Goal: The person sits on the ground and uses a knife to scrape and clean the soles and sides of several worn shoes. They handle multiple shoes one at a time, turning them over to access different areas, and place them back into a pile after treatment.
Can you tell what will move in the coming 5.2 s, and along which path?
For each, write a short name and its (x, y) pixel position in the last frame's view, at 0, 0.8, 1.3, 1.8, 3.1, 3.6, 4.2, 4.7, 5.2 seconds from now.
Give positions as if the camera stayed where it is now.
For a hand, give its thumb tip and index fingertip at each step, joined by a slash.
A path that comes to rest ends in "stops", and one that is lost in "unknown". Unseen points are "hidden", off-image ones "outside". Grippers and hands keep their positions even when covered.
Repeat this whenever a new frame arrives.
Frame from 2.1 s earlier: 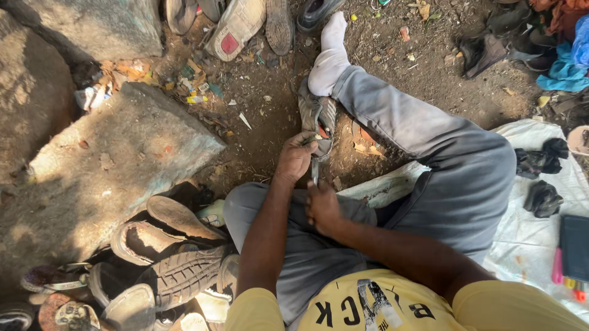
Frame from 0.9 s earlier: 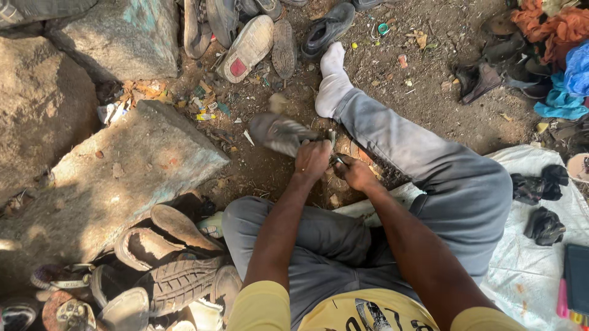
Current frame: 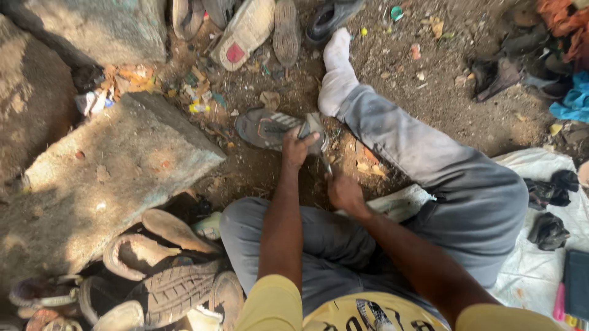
knife: (328, 166) (322, 148) (320, 147) (315, 158) (324, 151) (316, 175) (315, 188) (321, 185) (322, 163)
grey sneaker with dark sole: (277, 131) (272, 137) (272, 137) (273, 136) (296, 142) (294, 144) (299, 142) (306, 136) (302, 136)
orange insole: hidden hidden (315, 122) (310, 123) (308, 118) (314, 127) (313, 122) (315, 122) (297, 109)
left hand: (317, 135)/(316, 130) (308, 120)/(303, 118) (300, 120)/(295, 117) (286, 120)/(283, 116) (313, 138)/(309, 134) (304, 138)/(301, 132) (313, 151)/(290, 127) (315, 152)/(288, 133) (309, 137)/(294, 147)
right hand: (329, 171)/(332, 164) (321, 153)/(324, 153) (321, 157)/(327, 155) (316, 167)/(319, 160) (324, 160)/(326, 155) (316, 179)/(318, 162) (318, 197)/(322, 193) (323, 192)/(327, 181) (323, 172)/(329, 168)

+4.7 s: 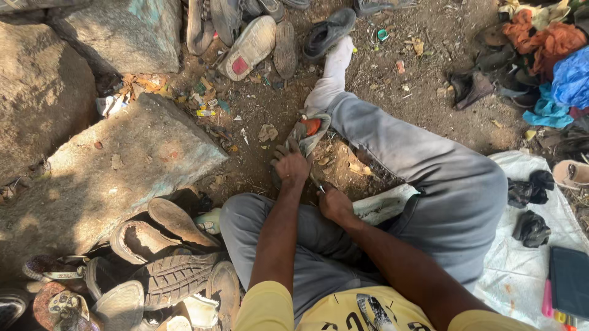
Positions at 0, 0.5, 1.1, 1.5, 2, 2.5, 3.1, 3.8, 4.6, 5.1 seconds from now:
knife: (318, 185) (319, 164) (322, 188) (330, 171) (316, 172) (321, 182) (321, 185) (326, 202) (338, 153) (427, 63)
orange insole: (312, 127) (295, 115) (307, 134) (304, 129) (304, 130) (305, 128) (308, 130) (310, 138) (309, 142) (381, 82)
left hand: (312, 154)/(287, 137) (306, 139)/(292, 150) (300, 140)/(290, 152) (297, 141)/(290, 154) (297, 143)/(290, 153) (299, 141)/(292, 151) (302, 143)/(297, 154) (300, 142)/(300, 153) (286, 149)/(275, 151) (291, 143)/(277, 119)
right hand: (319, 191)/(323, 182) (320, 171)/(325, 168) (324, 198)/(329, 185) (334, 188)/(338, 181) (318, 183)/(326, 181) (323, 194)/(327, 185) (321, 197)/(326, 196) (325, 215)/(331, 208) (329, 172)/(342, 170) (427, 99)/(426, 97)

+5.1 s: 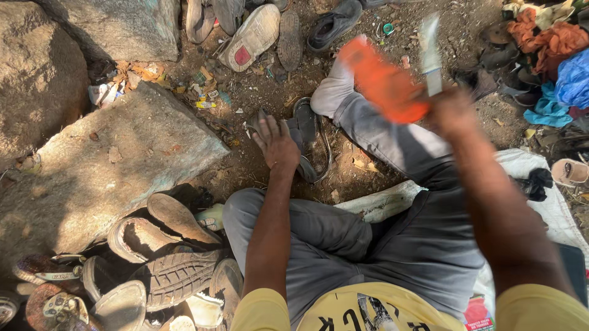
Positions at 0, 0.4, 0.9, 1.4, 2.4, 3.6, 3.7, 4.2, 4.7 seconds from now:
knife: (432, 63) (473, 76) (330, 139) (289, 114) hidden (301, 158) (297, 160) (308, 172) (309, 180)
grey fabric shoe upper: (269, 134) (271, 138) (272, 143) (267, 144) (267, 155) (275, 182) (277, 183) (284, 192) (288, 198)
left hand: (290, 142)/(276, 117) (299, 140)/(273, 124) (285, 148)/(266, 112) (289, 121)/(272, 122) (274, 133)/(264, 130) (318, 177)/(293, 173) (318, 181)/(295, 175) (316, 202)/(305, 195) (312, 209)/(309, 208)
right hand: (430, 100)/(429, 97) (473, 103)/(457, 111) (336, 152)/(335, 141) (296, 126)/(297, 117) (308, 163)/(309, 160) (319, 170)/(311, 156) (316, 169)/(309, 156) (333, 180)/(318, 170) (345, 184)/(328, 174)

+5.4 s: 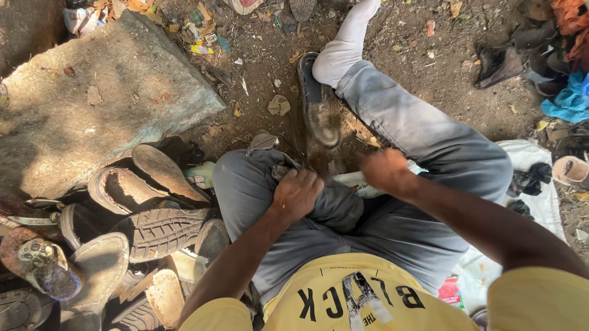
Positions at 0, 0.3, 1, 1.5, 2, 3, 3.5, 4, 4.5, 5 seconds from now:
knife: (338, 148) (353, 147) (366, 134) (376, 125) (386, 122) (350, 137) (352, 124) (360, 122) (363, 122) (359, 118)
grey sneaker with dark sole: (319, 103) (319, 103) (326, 106) (316, 110) outside hidden hidden hidden hidden hidden
grey fabric shoe upper: (283, 167) (299, 171) hidden hidden hidden hidden hidden hidden hidden hidden
white sneaker with red heel patch: (245, 5) (245, 5) (245, 5) (245, 5) (245, 5) outside (292, 71) (287, 111) (286, 105) (286, 104)
left hand: (315, 189)/(314, 188) (317, 179)/(315, 172) (312, 125)/(298, 126) (300, 125)/(300, 127) (101, 255)/(86, 247) (263, 21)/(255, 14) (287, 107)/(279, 94) (301, 120)/(284, 109) (305, 120)/(292, 89) (286, 114)/(288, 90)
right hand: (369, 170)/(359, 153) (362, 167)/(364, 141) (552, 93)/(579, 86) (375, 151)/(382, 135) (378, 148)/(382, 132) (357, 152)/(362, 143) (357, 145)/(361, 131) (361, 143)/(369, 128) (365, 140)/(371, 125) (359, 140)/(368, 125)

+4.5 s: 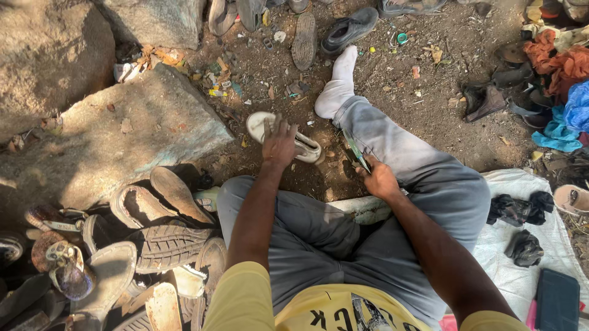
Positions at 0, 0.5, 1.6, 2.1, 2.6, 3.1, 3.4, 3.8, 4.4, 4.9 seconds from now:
knife: (357, 153) (353, 149) (355, 145) (355, 154) (339, 153) (354, 103) (337, 117) (341, 113) (331, 127) (325, 146)
white sneaker with red heel patch: (283, 138) (285, 138) (304, 125) (306, 126) (309, 127) (304, 146) (306, 148) (282, 120) (299, 114) (305, 120)
left hand: (304, 152)/(291, 126) (287, 148)/(288, 127) (289, 139)/(286, 137) (296, 140)/(291, 139) (297, 136)/(293, 135) (284, 140)/(284, 143) (291, 143)/(288, 144) (272, 130)/(267, 132) (294, 140)/(296, 129) (299, 143)/(298, 136)
right hand: (360, 169)/(365, 155) (354, 168)/(362, 155) (358, 168)/(364, 153) (361, 175)/(366, 161) (342, 169)/(349, 169) (332, 140)/(341, 132) (327, 139)/(346, 133) (331, 134)/(348, 133) (336, 147)/(339, 151) (334, 158)/(336, 149)

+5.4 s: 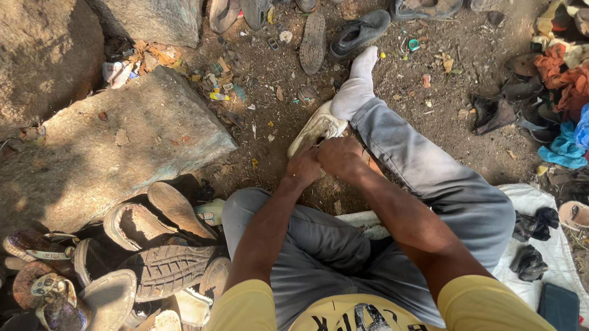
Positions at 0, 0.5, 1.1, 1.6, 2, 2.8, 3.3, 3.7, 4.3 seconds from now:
knife: hidden hidden (324, 143) (325, 149) (326, 154) (315, 165) (322, 173) (330, 173) (321, 186)
white sneaker with red heel patch: (317, 130) (321, 129) (319, 124) (321, 127) (322, 125) (324, 126) (330, 130) (337, 133) (336, 136)
left hand: (314, 154)/(315, 151) (318, 154)/(314, 151) (319, 158)/(313, 153) (312, 151)/(314, 148) (308, 145)/(310, 142) (316, 149)/(314, 145) (327, 154)/(329, 151) (337, 155)/(340, 152) (333, 151)/(337, 148)
right hand: (328, 155)/(335, 159) (340, 167)/(344, 158) (328, 158)/(334, 156) (325, 164)/(331, 163) (326, 161)/(323, 164) (317, 174)/(315, 180) (319, 177)/(316, 179) (327, 178)/(323, 185) (318, 192)/(315, 193)

